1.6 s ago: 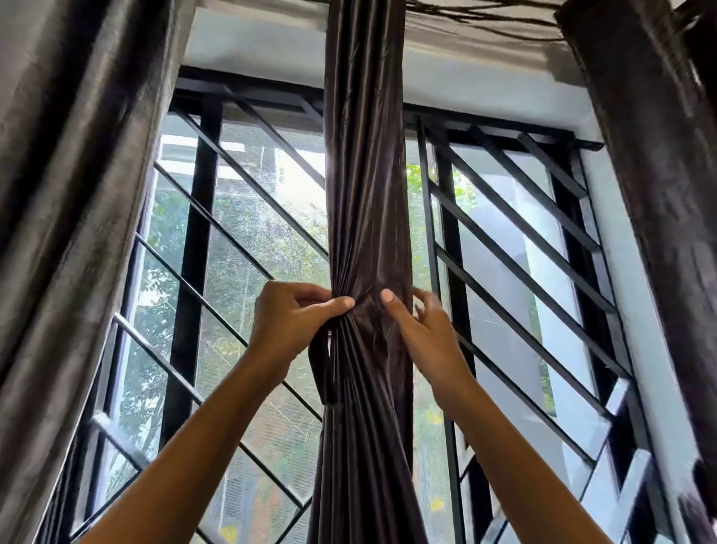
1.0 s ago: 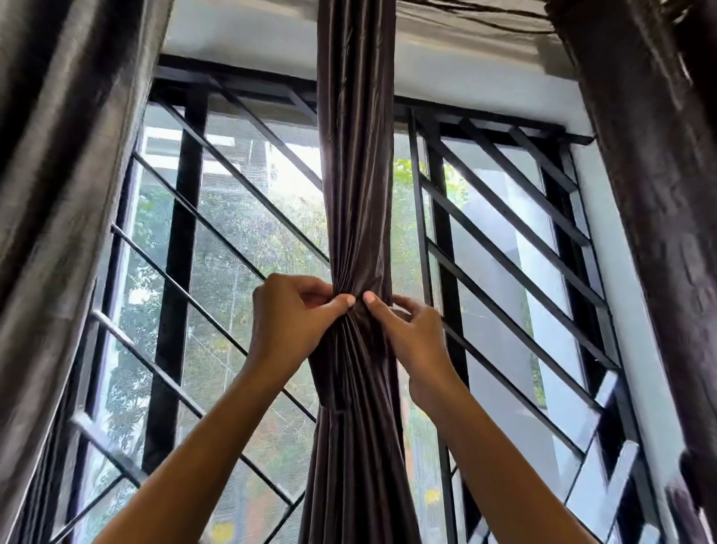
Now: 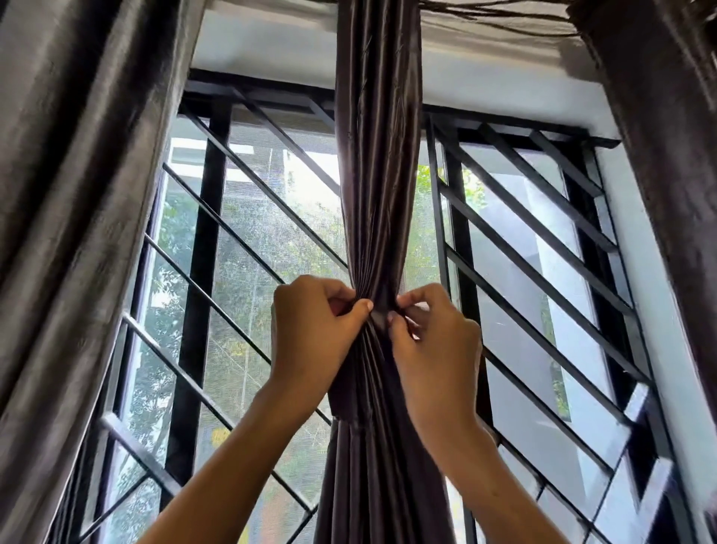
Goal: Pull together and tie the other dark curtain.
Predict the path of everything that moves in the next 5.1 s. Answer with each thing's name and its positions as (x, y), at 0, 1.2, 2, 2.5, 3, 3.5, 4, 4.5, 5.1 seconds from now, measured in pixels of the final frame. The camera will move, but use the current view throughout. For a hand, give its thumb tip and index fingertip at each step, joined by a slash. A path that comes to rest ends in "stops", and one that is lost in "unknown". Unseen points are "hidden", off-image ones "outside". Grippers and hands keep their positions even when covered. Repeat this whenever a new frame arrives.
dark brown curtain with tie strap: (376, 275) (360, 274) (361, 272) (374, 269) (366, 275) (379, 263) (366, 261) (364, 272) (366, 282)
left hand: (371, 296)/(360, 293) (361, 298)/(349, 292) (360, 308)/(347, 304) (382, 295)/(386, 296) (357, 292)/(346, 296) (390, 290)/(379, 276) (375, 285)/(375, 273) (370, 291)/(365, 275) (362, 285)/(358, 278)
right hand: (393, 308)/(397, 301) (374, 308)/(360, 295) (383, 325)/(387, 302) (386, 288)/(389, 289) (357, 341)/(361, 308) (407, 259)/(411, 262) (378, 311)/(379, 276) (388, 304)/(382, 290) (383, 306)/(393, 289)

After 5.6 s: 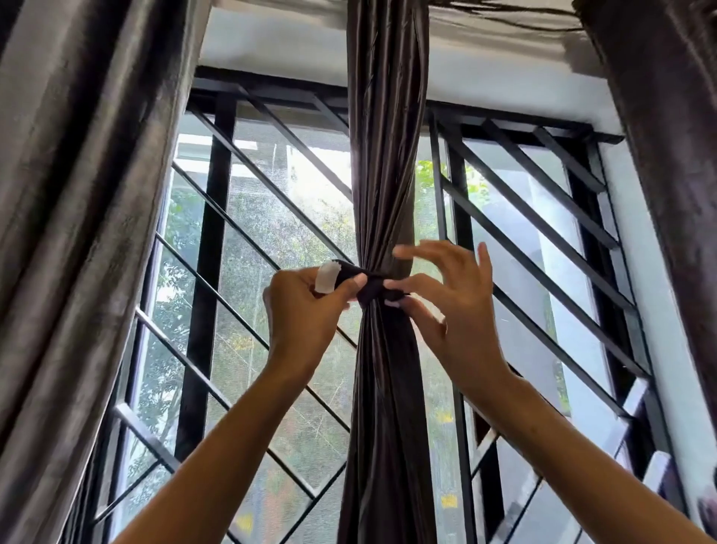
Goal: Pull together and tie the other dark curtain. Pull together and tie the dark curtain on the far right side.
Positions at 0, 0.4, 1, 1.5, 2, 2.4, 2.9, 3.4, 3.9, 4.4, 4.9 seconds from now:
dark brown curtain with tie strap: (384, 275) (378, 276) outside stops
dark brown curtain with tie strap: (674, 168) (674, 168) (674, 168) (674, 168) (674, 168) outside outside outside outside outside outside
left hand: (362, 274)/(359, 270) (344, 268)/(325, 273) (410, 270)/(424, 229) (649, 252)/(643, 223) outside outside outside outside outside outside outside
right hand: (397, 288)/(389, 286) (396, 300)/(394, 307) (513, 312)/(488, 291) outside outside outside outside outside outside outside outside

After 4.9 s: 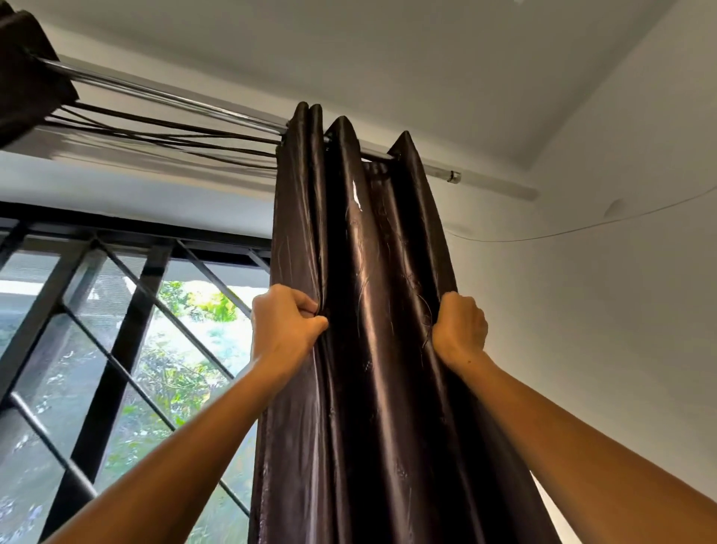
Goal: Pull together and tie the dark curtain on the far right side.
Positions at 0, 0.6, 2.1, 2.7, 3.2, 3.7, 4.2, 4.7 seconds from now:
dark brown curtain with tie strap: (367, 314) (186, 334) (57, 359) outside hidden outside outside outside
left hand: (323, 314)/(317, 303) (121, 308)/(116, 291) (129, 385)/(143, 368) outside outside outside outside outside
right hand: (446, 317)/(443, 310) (158, 258)/(146, 254) (279, 389)/(281, 362) outside outside outside unknown

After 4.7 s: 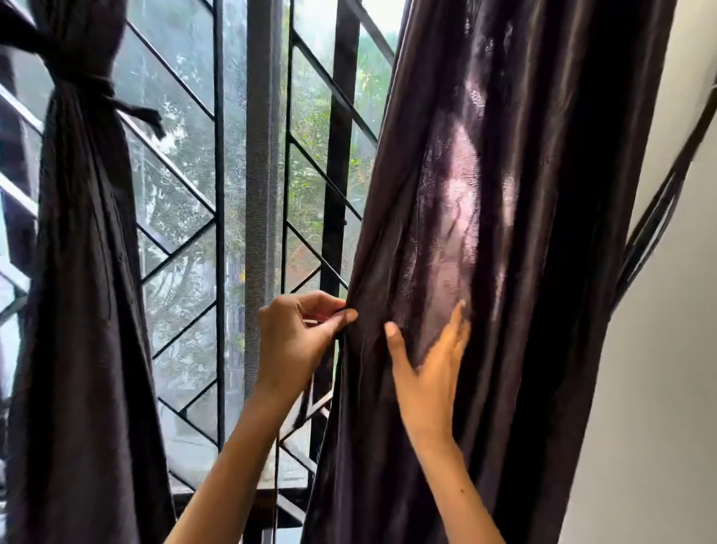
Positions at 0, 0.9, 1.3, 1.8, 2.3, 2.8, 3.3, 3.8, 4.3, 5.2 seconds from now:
dark brown curtain with tie strap: (484, 269) (475, 289) (466, 295) (476, 286) (479, 290) (487, 292) (483, 292) (479, 281) (487, 276) (498, 289)
left hand: (359, 313)/(352, 308) (369, 319)/(363, 312) (348, 308)/(343, 305) (364, 318)/(362, 313) (365, 318)/(365, 310) (384, 318)/(378, 314) (380, 317)/(370, 316) (377, 318)/(373, 318) (391, 316)/(380, 317) (399, 323)/(392, 335)
right hand: (389, 321)/(453, 299) (364, 356)/(354, 327) (384, 314)/(469, 289) (384, 348)/(377, 320) (367, 333)/(372, 320) (381, 350)/(372, 329) (414, 329)/(452, 297) (405, 347)/(400, 312) (382, 355)/(369, 325) (404, 359)/(395, 329)

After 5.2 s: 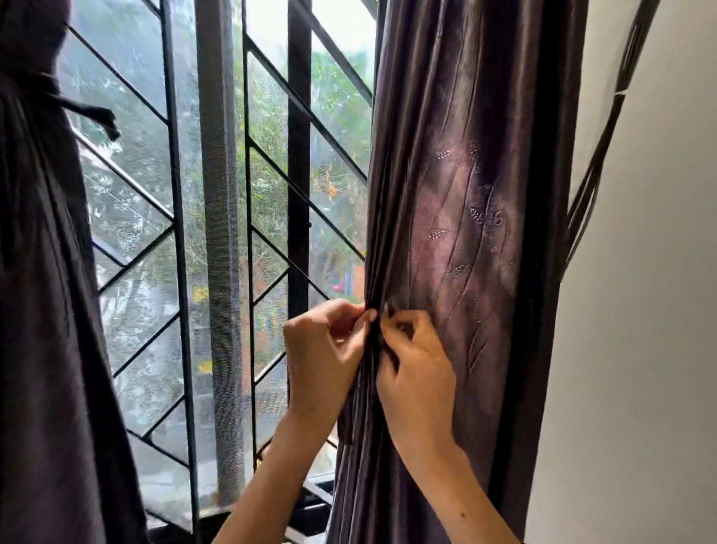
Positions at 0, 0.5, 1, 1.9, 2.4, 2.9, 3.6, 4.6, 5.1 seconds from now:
dark brown curtain with tie strap: (462, 269) (460, 272) (451, 269) (447, 272) (455, 269) (461, 264) (459, 260) (460, 259) (444, 255)
left hand: (375, 310)/(369, 321) (381, 308)/(372, 314) (366, 306)/(357, 309) (364, 310)/(359, 319) (366, 300)/(357, 317) (383, 308)/(372, 322) (377, 305)/(366, 321) (397, 306)/(385, 327) (388, 307)/(372, 320)
right hand: (381, 344)/(371, 317) (376, 341)/(365, 323) (391, 307)/(458, 272) (378, 343)/(372, 300) (388, 321)/(402, 286) (419, 337)/(414, 303) (415, 301)/(451, 270) (396, 342)/(393, 318) (409, 298)/(475, 262)

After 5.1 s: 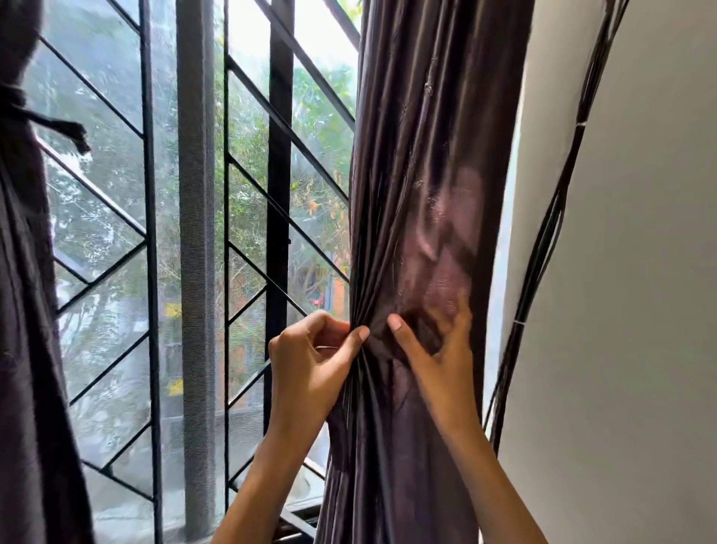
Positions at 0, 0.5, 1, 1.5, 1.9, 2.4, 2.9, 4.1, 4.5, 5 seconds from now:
dark brown curtain with tie strap: (421, 275) (402, 276) (409, 291) (401, 282) (397, 290) (397, 295) (394, 300) (395, 287) (386, 285) (386, 269)
left hand: (366, 327)/(351, 339) (366, 328)/(355, 344) (390, 326)/(368, 341) (374, 328)/(357, 342) (376, 330)/(362, 346) (374, 320)/(355, 341) (374, 327)/(358, 342) (375, 329)/(368, 335) (383, 333)/(375, 332) (369, 330)/(363, 329)
right hand: (388, 317)/(451, 281) (403, 345)/(394, 311) (378, 374)/(372, 346) (394, 329)/(429, 296) (391, 367)/(379, 318) (403, 331)/(432, 297) (399, 355)/(390, 325) (419, 330)/(420, 324) (390, 347)/(384, 328) (397, 333)/(400, 321)

